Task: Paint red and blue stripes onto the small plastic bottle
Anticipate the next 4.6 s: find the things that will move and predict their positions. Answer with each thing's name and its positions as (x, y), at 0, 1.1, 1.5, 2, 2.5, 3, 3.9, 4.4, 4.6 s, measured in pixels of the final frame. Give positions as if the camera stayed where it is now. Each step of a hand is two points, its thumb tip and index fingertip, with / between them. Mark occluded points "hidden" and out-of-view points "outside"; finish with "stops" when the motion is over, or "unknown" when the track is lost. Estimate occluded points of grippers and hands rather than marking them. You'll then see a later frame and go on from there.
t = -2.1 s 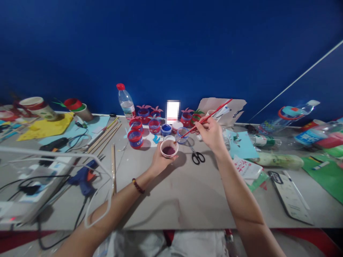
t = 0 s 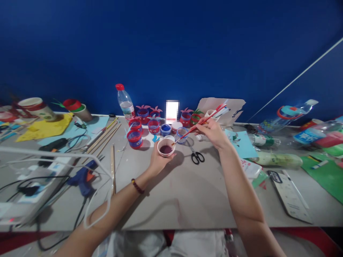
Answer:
red paintbrush: (201, 124) (201, 125) (202, 124) (206, 122) (202, 127) (204, 127) (210, 125) (206, 128) (204, 129)
right hand: (195, 124)/(200, 123) (192, 126)/(199, 126) (193, 125)/(201, 125) (197, 122)/(205, 122) (190, 127)/(199, 127) (191, 127)/(201, 128) (199, 126)/(207, 126) (196, 129)/(200, 129) (193, 131)/(198, 131)

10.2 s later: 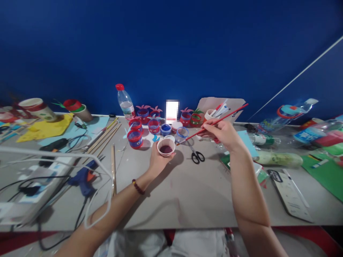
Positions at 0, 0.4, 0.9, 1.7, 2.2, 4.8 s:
white paper cup: (166, 147) (166, 147) (166, 147) (166, 147) (166, 147) (172, 153)
red paintbrush: (211, 125) (205, 128) (207, 128) (208, 129) (213, 125) (186, 150)
left hand: (174, 153)/(163, 142) (175, 152)/(164, 142) (175, 153)/(164, 142) (175, 153)/(163, 142) (174, 153)/(163, 142) (181, 163)/(171, 146)
right hand: (199, 125)/(203, 128) (191, 129)/(195, 133) (192, 130)/(195, 134) (194, 130)/(197, 134) (201, 126)/(202, 128) (173, 160)/(169, 136)

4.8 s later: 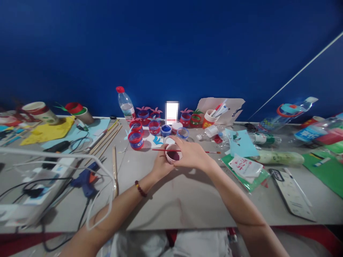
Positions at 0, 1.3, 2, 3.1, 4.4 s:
white paper cup: (173, 153) (194, 126) stops
red paintbrush: (186, 151) (203, 120) hidden (227, 119) (227, 117)
white lid of the blue paint jar: (169, 141) (169, 141) (169, 141) (171, 141) (168, 126)
left hand: (181, 164)/(172, 147) (176, 158)/(172, 145) (172, 154)/(166, 143) (175, 145)/(168, 133) (170, 130)/(170, 126)
right hand: (173, 160)/(169, 137) (190, 125)/(198, 114) unknown

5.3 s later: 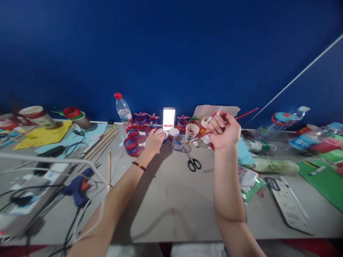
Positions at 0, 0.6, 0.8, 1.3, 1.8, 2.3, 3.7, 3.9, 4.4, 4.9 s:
red paintbrush: (222, 126) (222, 125) (223, 125) (225, 125) (252, 119) hidden hidden hidden (189, 129) (228, 128)
small clear plastic bottle section with blue stripe: (178, 141) (178, 141) (178, 141) (178, 141) (174, 150) (173, 161) hidden (163, 153) (165, 154) (164, 151)
left hand: (160, 138)/(168, 137) (162, 138)/(169, 136) (161, 139)/(169, 137) (173, 147)/(171, 135) (178, 154)/(172, 143) (176, 168)/(172, 155) unknown
right hand: (223, 112)/(224, 114) (223, 110)/(223, 114) (223, 110)/(224, 114) (225, 112)/(227, 113) (246, 101)/(233, 111) (176, 131)/(178, 129) (171, 145)/(178, 137) (171, 147)/(177, 139) (184, 132)/(182, 134) (224, 116)/(202, 121)

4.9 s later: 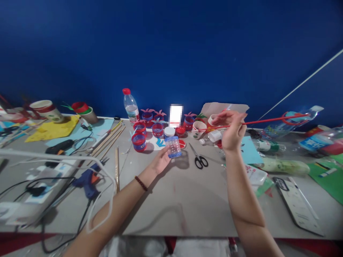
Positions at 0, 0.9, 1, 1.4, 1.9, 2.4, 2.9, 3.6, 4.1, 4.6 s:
red paintbrush: (245, 124) (200, 128) (198, 129) (195, 131) stops
right hand: (243, 111)/(217, 117) (191, 126)/(188, 126) (190, 127)/(187, 128) (188, 130)/(184, 131) (188, 130)/(184, 131) (188, 129)/(185, 130) (189, 129)/(185, 131) (189, 129)/(185, 131) (187, 131)/(182, 132) (190, 128)/(185, 129)

